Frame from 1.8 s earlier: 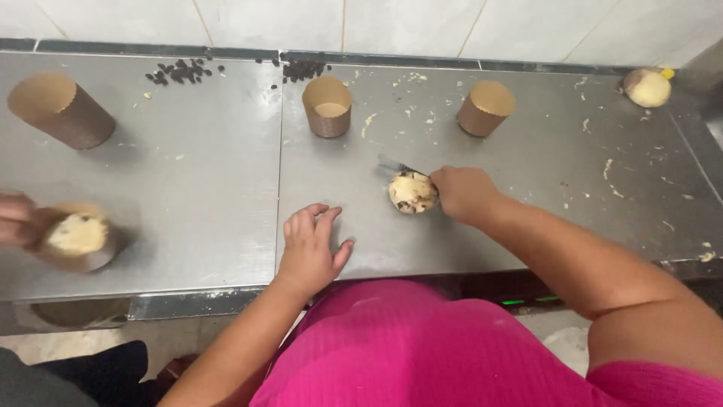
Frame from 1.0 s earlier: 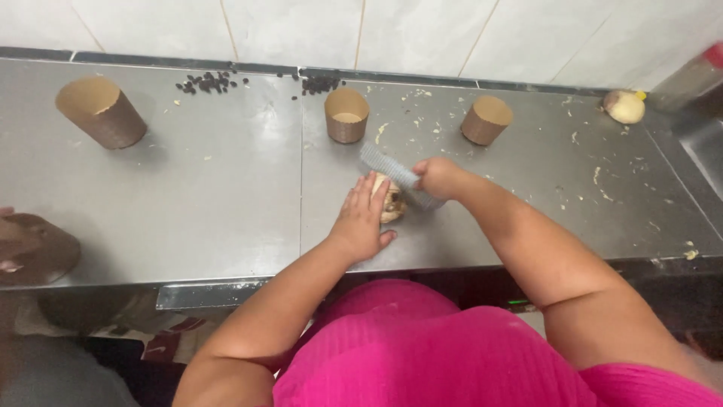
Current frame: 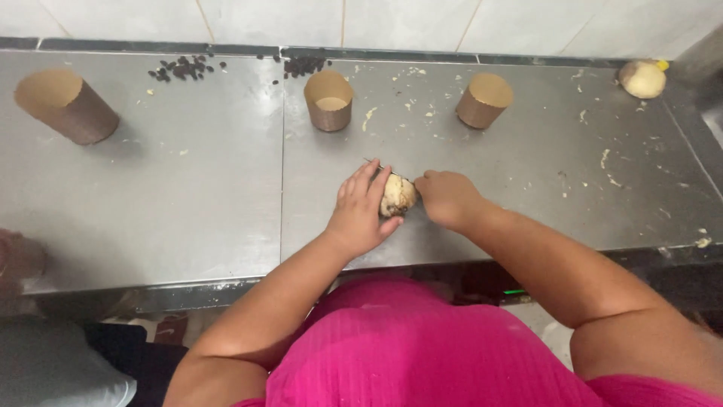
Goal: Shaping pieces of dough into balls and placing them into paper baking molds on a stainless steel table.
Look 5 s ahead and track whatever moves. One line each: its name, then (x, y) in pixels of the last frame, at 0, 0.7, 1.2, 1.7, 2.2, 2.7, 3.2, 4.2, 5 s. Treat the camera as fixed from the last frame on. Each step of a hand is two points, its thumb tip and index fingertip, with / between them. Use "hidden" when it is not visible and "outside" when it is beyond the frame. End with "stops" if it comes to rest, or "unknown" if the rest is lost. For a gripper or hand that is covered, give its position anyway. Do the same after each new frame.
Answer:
dough ball with chocolate chips: (396, 196) (338, 211) (397, 180) (393, 193) (361, 202) (375, 202) (375, 202) (349, 224) (341, 201)
ridged gray dough scraper: (378, 166) (345, 197) (420, 152) (381, 170) (359, 174) (384, 146) (361, 187) (364, 216) (419, 162)
left hand: (400, 222)/(387, 168) (353, 238)/(329, 180) (404, 196)/(410, 151) (368, 224)/(367, 190) (361, 250)/(349, 191) (362, 242)/(348, 190) (353, 237)/(336, 201) (351, 251)/(335, 229) (321, 180)/(349, 179)
right hand: (427, 191)/(422, 198) (356, 211)/(357, 208) (445, 157)/(442, 163) (421, 181)/(421, 192) (378, 212)/(382, 211) (413, 150)/(415, 156) (399, 173)/(397, 180) (364, 235)/(370, 227) (421, 185)/(422, 182)

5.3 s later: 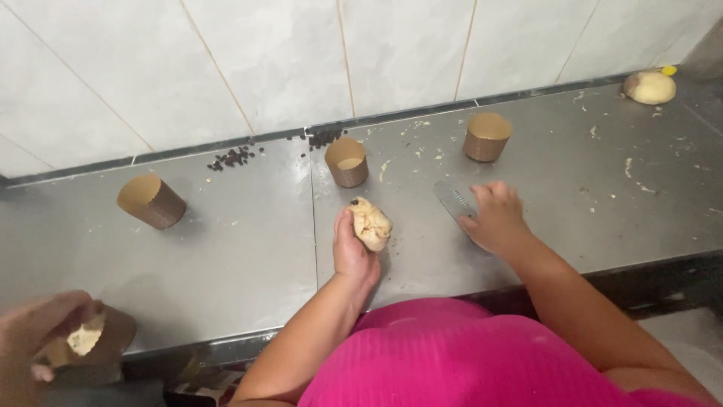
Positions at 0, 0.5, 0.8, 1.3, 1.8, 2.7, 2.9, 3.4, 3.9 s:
dough ball with chocolate chips: (371, 225) (435, 201) (424, 207) (427, 201) (352, 168) (341, 235) (336, 232) (343, 233) (337, 229)
ridged gray dough scraper: (460, 206) (481, 236) stops
brown paper baking mold: (347, 163) (347, 163) (347, 163) (351, 162) (354, 216) (350, 236) (347, 236) (346, 231) (352, 233)
left hand: (346, 213)/(352, 205) (443, 243)/(432, 175) (433, 226)/(408, 177) (362, 176)/(354, 155) (328, 228)/(330, 228) (324, 242)/(321, 240) (321, 240)/(318, 241) (320, 239)/(317, 243) (328, 248)/(323, 244)
right hand: (461, 221)/(475, 191) (466, 174)/(428, 179) (451, 183)/(423, 184) (454, 175)/(417, 181) (353, 194)/(340, 146) (355, 242)/(332, 236) (350, 248)/(327, 229) (344, 244)/(353, 241) (341, 235)/(350, 233)

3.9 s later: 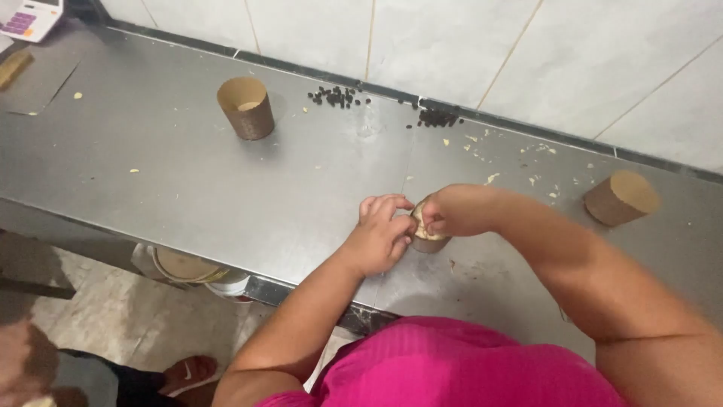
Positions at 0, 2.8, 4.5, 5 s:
dough ball with chocolate chips: (425, 223) hidden (224, 129) (224, 129)
smooth pale dough ball: hidden hidden (501, 185) (488, 222)
brown paper baking mold: (429, 230) hidden (226, 131) (226, 131)

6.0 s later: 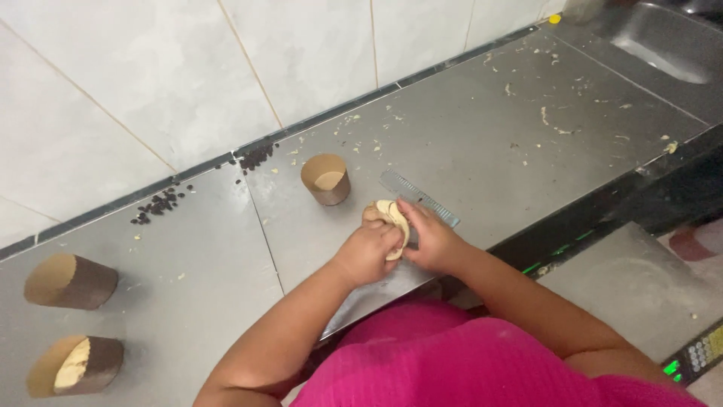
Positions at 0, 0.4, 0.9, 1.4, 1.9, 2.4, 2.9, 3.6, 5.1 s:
ridged gray dough scraper: (419, 198) (419, 198) (419, 198) (419, 198) (419, 198) (419, 198) (412, 183) (414, 192) hidden
smooth pale dough ball: (390, 226) (376, 233) (388, 234) (377, 228) (398, 227) (399, 227) (418, 212) (395, 218) (371, 258)
left hand: (397, 261)/(397, 247) (381, 260)/(363, 196) (384, 230)/(383, 225) (376, 243)/(376, 232) (390, 224)/(387, 207) (405, 216)/(404, 208) (405, 245)/(428, 197) (407, 224)/(378, 222) (382, 283)/(361, 229)
right hand: (403, 255)/(398, 202) (391, 249)/(390, 242) (388, 227)/(386, 214) (389, 255)/(379, 225) (410, 215)/(416, 217) (407, 219)/(413, 205) (439, 206)/(439, 193) (438, 210)/(440, 204) (395, 257)/(382, 246)

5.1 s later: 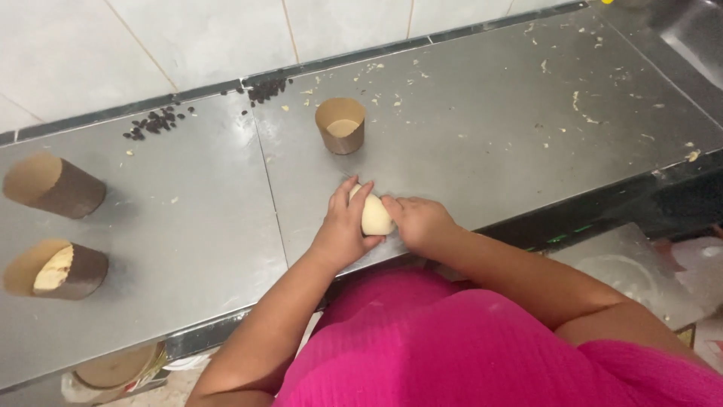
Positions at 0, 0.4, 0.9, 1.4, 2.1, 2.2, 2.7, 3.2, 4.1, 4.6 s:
ridged gray dough scraper: hidden (428, 151) (388, 188) (390, 193) (395, 151) (430, 146) (466, 155) (386, 160) (357, 179) (362, 195)
smooth pale dough ball: (374, 214) (398, 207) (395, 205) (395, 221) (341, 204) (355, 185) (420, 167) (392, 187) (380, 198) (387, 195)
left hand: (381, 241)/(370, 183) (411, 237)/(404, 166) (383, 229)/(357, 184) (401, 254)/(393, 194) (358, 208)/(326, 182) (373, 182)/(341, 166) (419, 166)/(402, 152) (375, 218)/(364, 170) (371, 229)/(344, 194) (377, 240)/(343, 203)
right hand: (399, 217)/(387, 204) (455, 161)/(444, 148) (404, 180)/(400, 180) (421, 228)/(422, 220) (409, 170)/(421, 144) (443, 172)/(451, 164) (465, 195)/(467, 197) (428, 190)/(421, 192) (399, 158)/(400, 163) (372, 171)/(384, 170)

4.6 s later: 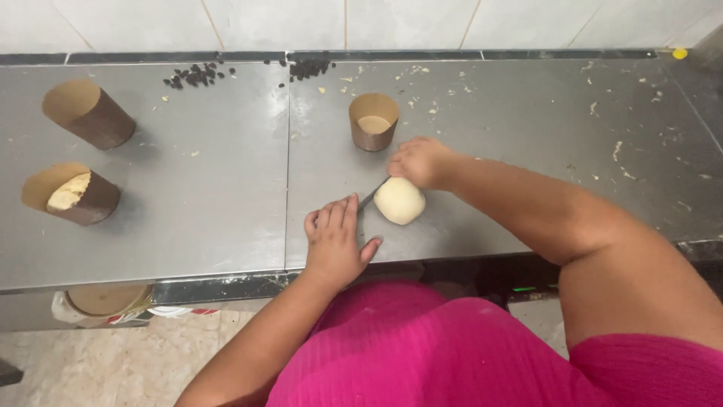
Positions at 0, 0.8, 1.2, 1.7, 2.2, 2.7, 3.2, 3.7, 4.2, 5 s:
ridged gray dough scraper: (373, 194) (396, 181) (358, 178) (418, 184) (360, 198) (369, 177) (330, 205) (342, 193) (445, 185) (472, 165)
smooth pale dough ball: (399, 200) (398, 217) (368, 215) (392, 202) (347, 212) (343, 211) (362, 225) (367, 232) (320, 212) (281, 216)
left hand: (378, 242)/(354, 197) (400, 249)/(406, 188) (381, 243)/(377, 187) (395, 193)/(369, 184) (345, 249)/(357, 185) (353, 237)/(343, 173) (371, 268)/(368, 208) (383, 254)/(377, 202) (301, 200)/(318, 179) (263, 209)/(275, 190)
right hand: (391, 172)/(403, 174) (416, 226)/(423, 221) (399, 208)/(392, 197) (430, 221)/(435, 222) (378, 224)/(382, 222) (414, 198)/(407, 193) (390, 196)/(383, 205) (383, 236)/(380, 225) (459, 211)/(460, 185) (370, 154)/(398, 97)

